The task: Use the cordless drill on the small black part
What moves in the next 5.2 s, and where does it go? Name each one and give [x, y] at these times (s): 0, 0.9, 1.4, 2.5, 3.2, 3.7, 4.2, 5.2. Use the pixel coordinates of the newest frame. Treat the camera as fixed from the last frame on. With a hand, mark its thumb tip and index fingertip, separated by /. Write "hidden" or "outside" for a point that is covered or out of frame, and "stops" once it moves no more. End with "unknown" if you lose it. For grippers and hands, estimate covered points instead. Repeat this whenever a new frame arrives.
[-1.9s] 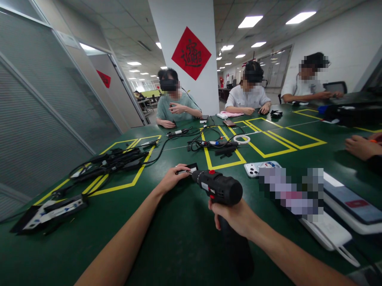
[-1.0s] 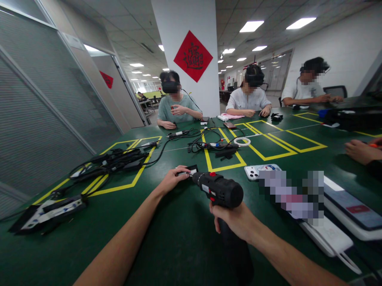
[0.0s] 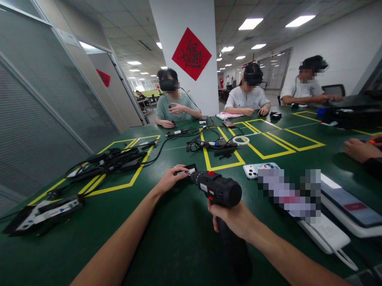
right hand: [209, 211]/[209, 209] [209, 211]/[209, 209] [209, 210]/[209, 209] [210, 210]/[209, 207] [208, 210]/[209, 206] [209, 210]/[209, 207] [210, 210]/[209, 210] [207, 217]/[208, 188]

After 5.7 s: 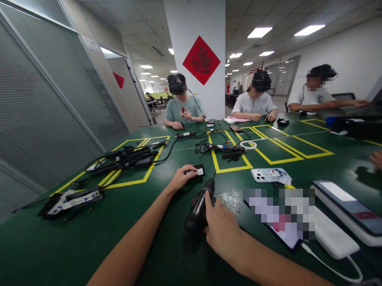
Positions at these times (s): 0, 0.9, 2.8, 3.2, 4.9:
black and red cordless drill: [201, 210] [210, 202] [214, 205] stops
smartphone with lit screen: [273, 218] [273, 218] [308, 210] [309, 208] [318, 210]
left hand: [197, 173]/[198, 171] [197, 179]/[199, 169] [196, 178]/[199, 170] [197, 178]/[199, 170] [198, 182]/[198, 167]
right hand: [210, 230]/[207, 191] [218, 210]/[225, 183] [301, 208]/[309, 183] [302, 210]/[310, 184] [206, 160]/[200, 162]

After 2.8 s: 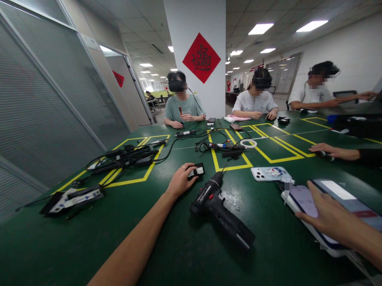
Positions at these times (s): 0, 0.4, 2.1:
smartphone with lit screen: [308, 208] [309, 206] [318, 209]
right hand: [301, 207]/[309, 182] [301, 209]/[310, 183] [206, 159]/[200, 161]

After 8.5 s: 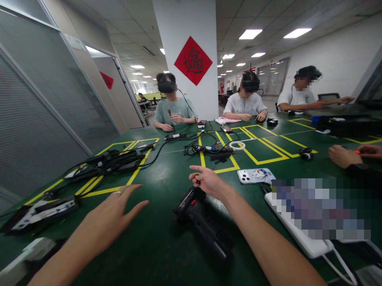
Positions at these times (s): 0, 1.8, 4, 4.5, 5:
small black part with white label: [33, 257] [33, 257] hidden hidden [106, 219]
right hand: [197, 180]/[191, 167] [188, 181]/[185, 179] [188, 183]/[182, 182] stops

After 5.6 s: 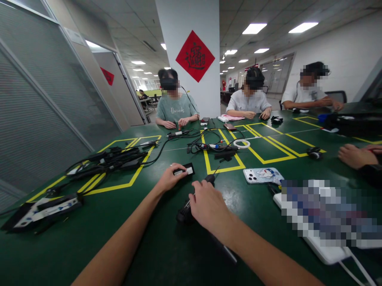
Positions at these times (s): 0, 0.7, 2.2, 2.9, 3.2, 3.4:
black and red cordless drill: [191, 211] [210, 186] [226, 191] stops
right hand: [193, 196]/[192, 187] [209, 199]/[216, 168] [214, 205]/[212, 207] [214, 207]/[212, 210] [213, 207]/[212, 209] [214, 206]/[214, 212]

